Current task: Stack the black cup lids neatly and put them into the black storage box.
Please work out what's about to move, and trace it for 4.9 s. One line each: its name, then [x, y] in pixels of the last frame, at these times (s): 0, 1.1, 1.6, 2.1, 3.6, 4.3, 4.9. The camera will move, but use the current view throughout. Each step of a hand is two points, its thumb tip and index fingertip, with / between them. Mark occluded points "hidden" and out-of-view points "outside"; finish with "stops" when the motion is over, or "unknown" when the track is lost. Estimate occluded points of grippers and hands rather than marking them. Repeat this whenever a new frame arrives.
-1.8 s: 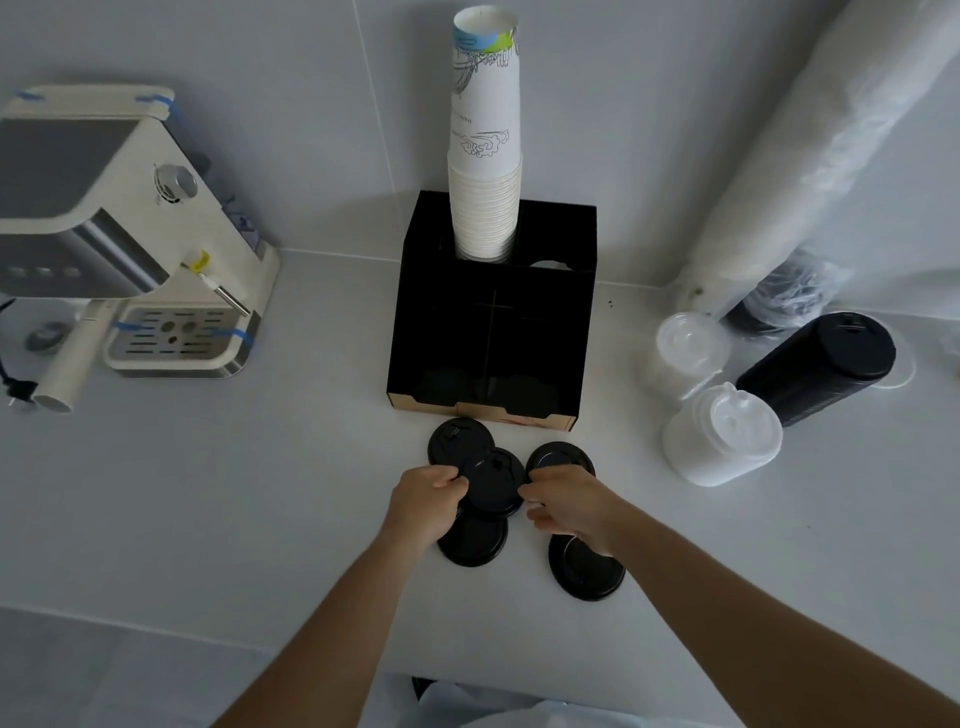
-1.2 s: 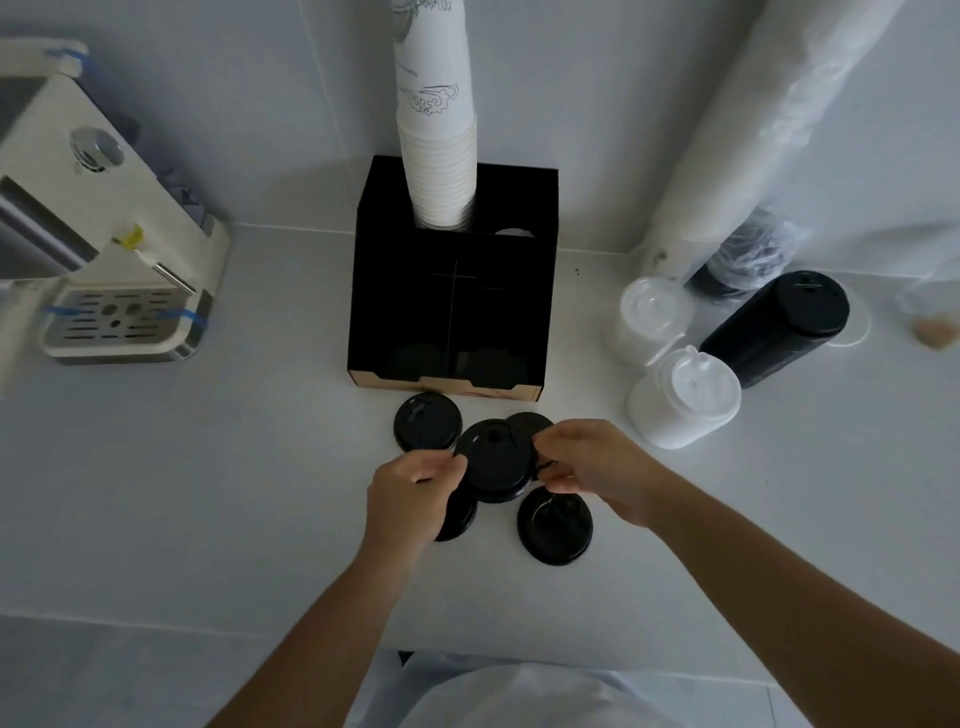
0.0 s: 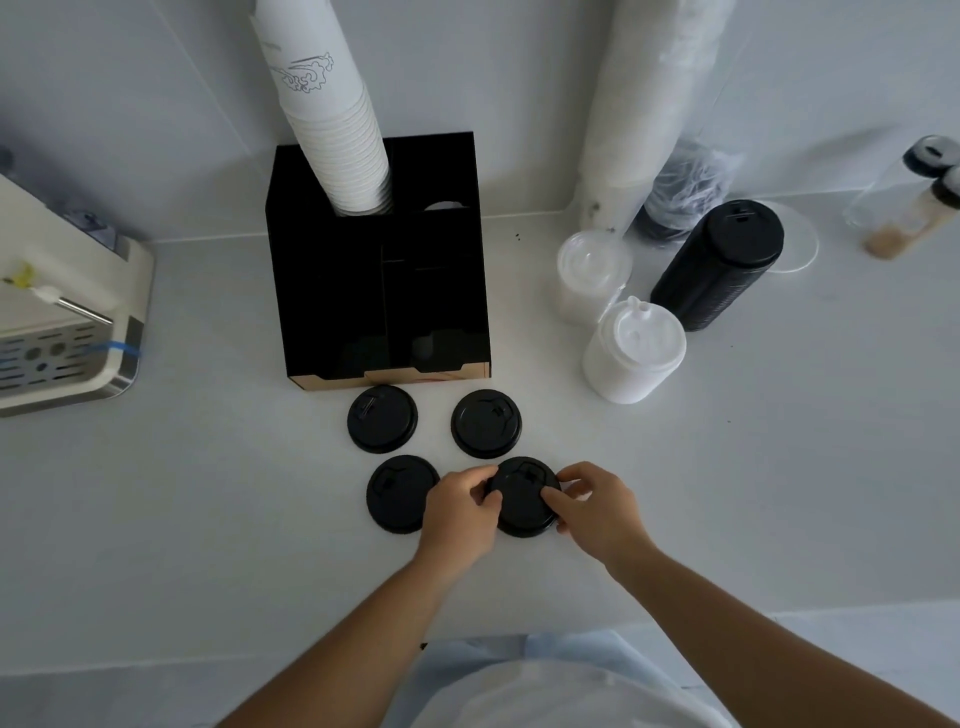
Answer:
black cup lid: [523, 495] [507, 481] [488, 453] [483, 421] [490, 429] [473, 490] [407, 508]
left hand: [498, 492]/[501, 467] [490, 493]/[474, 458] [472, 459]/[453, 431] [460, 423]/[456, 405] [470, 434]/[467, 443] [441, 486]/[433, 480] [388, 512]/[375, 503]
right hand: [547, 489]/[555, 485] [533, 492]/[536, 466] [510, 452]/[514, 439] [513, 411]/[511, 423] [517, 417]/[515, 424] [498, 463]/[496, 466] [430, 494]/[428, 476]

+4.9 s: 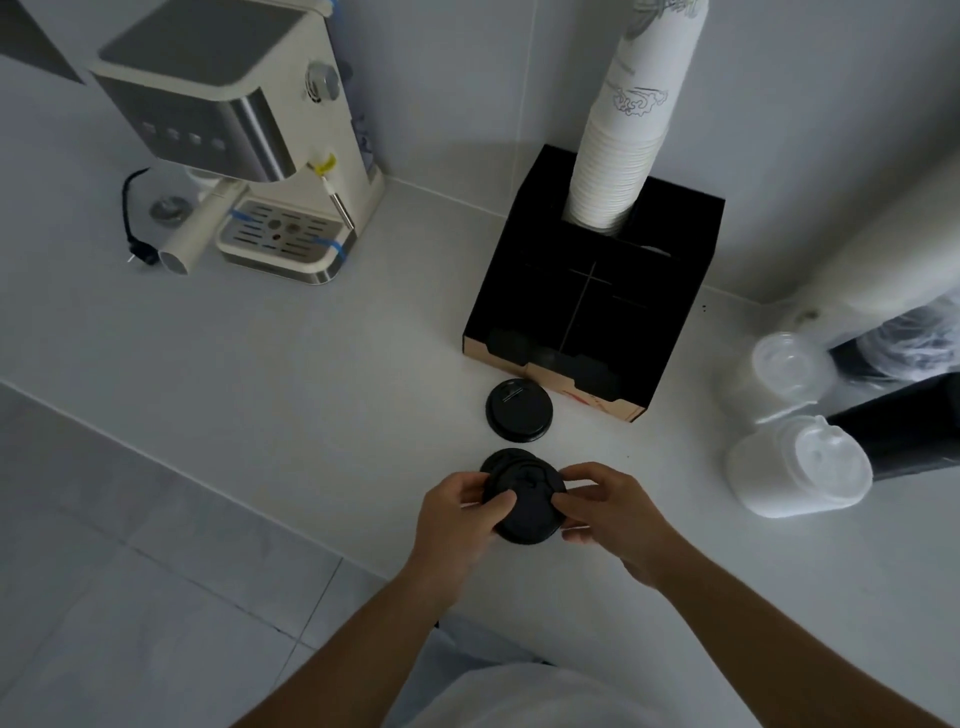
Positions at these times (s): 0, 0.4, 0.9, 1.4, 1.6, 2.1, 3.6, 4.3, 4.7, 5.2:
black cup lid: [526, 500] [517, 482] [512, 490] [511, 487] [516, 452] [520, 408] [512, 429] [509, 432] [521, 394] [523, 315]
left hand: [513, 494]/[501, 481] [496, 486]/[488, 507] [483, 489]/[472, 513] [487, 486]/[490, 495] [492, 447]/[487, 451] [498, 402]/[492, 426] [487, 405]/[484, 415] [483, 416]/[491, 419] [491, 390]/[483, 377] [500, 311]/[495, 324]
right hand: [554, 499]/[553, 481] [540, 462]/[539, 452] [534, 469]/[534, 463] [536, 476]/[533, 466] [540, 436]/[542, 421] [545, 406]/[536, 380] [537, 411]/[534, 401] [532, 423]/[533, 417] [547, 386]/[551, 374] [548, 297]/[544, 295]

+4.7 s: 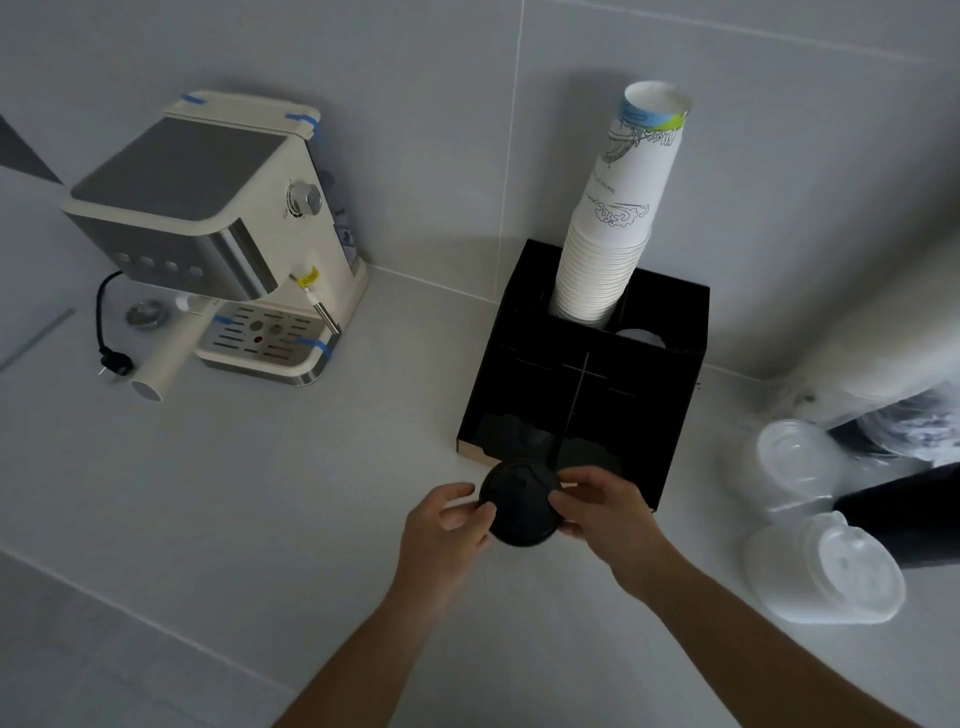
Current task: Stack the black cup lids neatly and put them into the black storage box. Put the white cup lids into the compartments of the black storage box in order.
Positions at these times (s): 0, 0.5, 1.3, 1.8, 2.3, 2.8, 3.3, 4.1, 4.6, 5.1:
black cup lid: [522, 501] [517, 413] [519, 412] [520, 407] [520, 423] stops
left hand: [491, 508]/[481, 491] [496, 422]/[490, 427] [491, 350]/[498, 387] [494, 351]/[494, 385] [479, 383]/[494, 408] [483, 413]/[513, 414] [629, 465]/[649, 474] [793, 545]/[780, 542] [855, 567]/[830, 549] [860, 566]/[818, 564]
right hand: [550, 498]/[553, 481] [544, 398]/[538, 392] [522, 355]/[528, 389] [523, 349]/[524, 383] [558, 356]/[548, 392] [713, 425]/[663, 441] outside/[925, 547] outside/[950, 592] [874, 554]/[853, 540] [876, 562]/[844, 555]

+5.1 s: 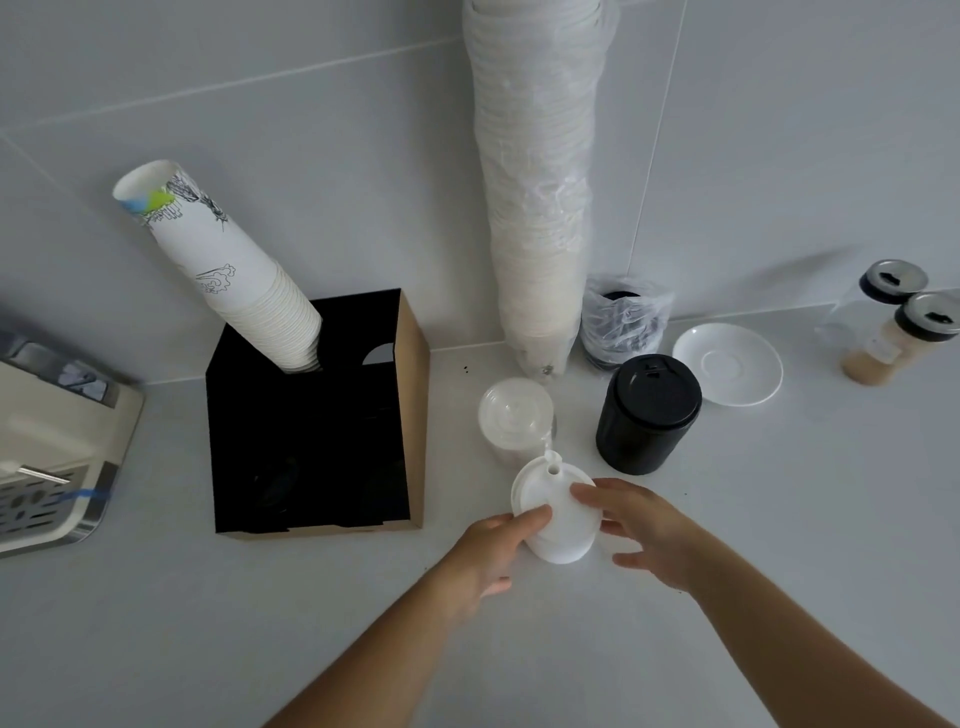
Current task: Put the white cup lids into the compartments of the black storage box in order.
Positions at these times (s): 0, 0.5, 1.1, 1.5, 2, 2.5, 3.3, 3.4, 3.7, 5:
stack of white cup lids: [557, 509] [544, 523] [460, 517] [380, 457] [306, 392] [299, 320] [351, 305] [352, 307] [358, 308] [364, 331]
left hand: [551, 504]/[540, 511] [515, 519]/[522, 521] [398, 531]/[422, 511] [282, 510]/[306, 467] [239, 435]/[261, 412] [240, 330]/[269, 330] [303, 293]/[319, 303] [306, 296]/[319, 303] [312, 286]/[334, 308] [353, 350]/[341, 331]
right hand: [570, 491]/[571, 489] [568, 500]/[564, 504] [457, 548]/[465, 498] [384, 464]/[395, 453] [281, 396]/[309, 390] [288, 277]/[317, 277] [351, 280]/[353, 268] [352, 283]/[356, 270] [357, 284]/[363, 274] [378, 320]/[376, 301]

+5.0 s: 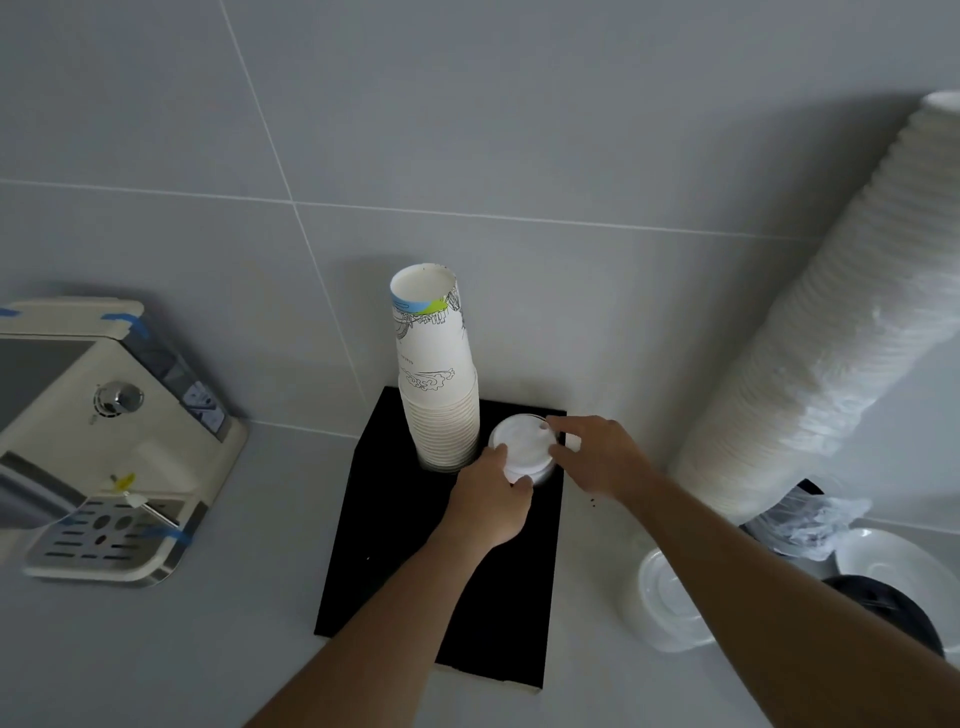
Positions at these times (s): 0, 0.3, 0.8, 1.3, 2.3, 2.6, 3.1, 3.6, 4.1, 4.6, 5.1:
stack of translucent white lids: [665, 602] [665, 602] [665, 602] [665, 602] [682, 594] [684, 610] [631, 636] [508, 632] [476, 602] [483, 603] [491, 600]
left hand: [527, 474]/[505, 444] [520, 512]/[507, 481] [541, 616]/[549, 605] [635, 622]/[633, 620] [658, 582]/[648, 584] [657, 601]/[647, 605] [594, 659]/[583, 643] [481, 671]/[486, 658] [462, 628]/[464, 625] [465, 624]/[471, 632] [471, 621]/[478, 625]
right hand: [552, 445]/[545, 420] [620, 439]/[618, 425] [758, 586]/[742, 566] [728, 597]/[732, 585] [711, 597]/[702, 590] [717, 613]/[706, 607] [670, 643]/[656, 622] [533, 615]/[522, 590] [487, 577]/[478, 569] [496, 579]/[500, 540] [522, 595]/[534, 616]

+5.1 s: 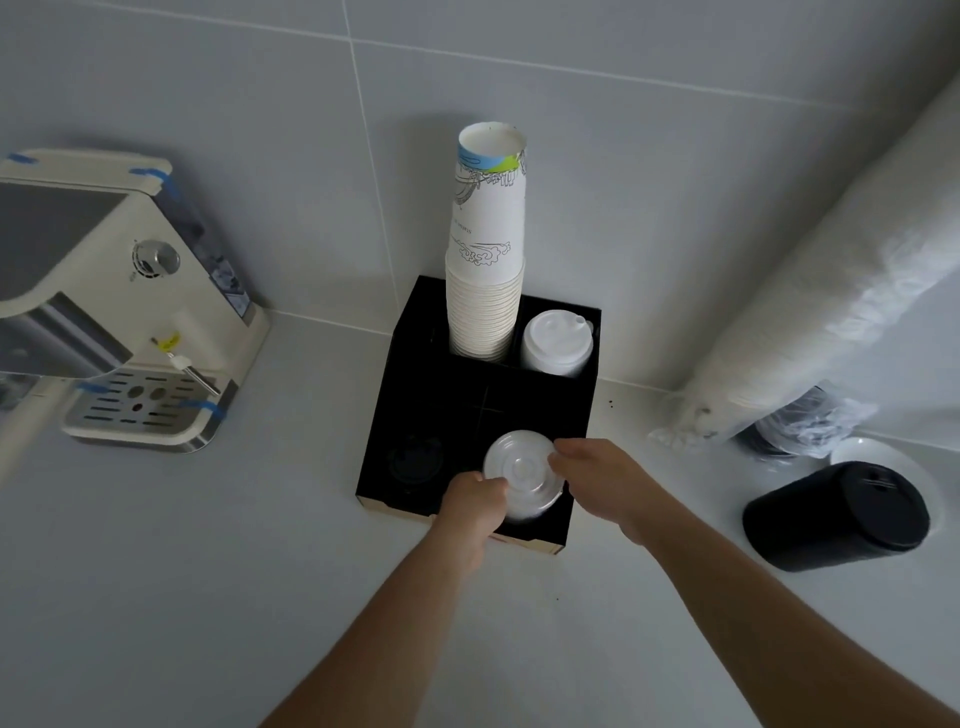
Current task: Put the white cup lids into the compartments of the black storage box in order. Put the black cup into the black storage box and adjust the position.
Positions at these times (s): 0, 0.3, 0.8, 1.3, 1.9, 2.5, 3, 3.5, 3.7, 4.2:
left hand: [505, 487]/[508, 494] [514, 487]/[510, 493] [473, 510]/[489, 502] [601, 541]/[626, 531] [766, 533]/[765, 527] [864, 497]/[813, 490] [864, 500]/[840, 508] [815, 483]/[783, 513] [809, 487]/[819, 524] [773, 502]/[750, 516]
right hand: [559, 463]/[567, 483] [583, 461]/[569, 461] [689, 492]/[651, 490] [948, 586]/[883, 576] outside [895, 494]/[882, 480] [897, 499]/[878, 489] [924, 509]/[894, 498] [925, 511]/[897, 500] [939, 519]/[904, 502]

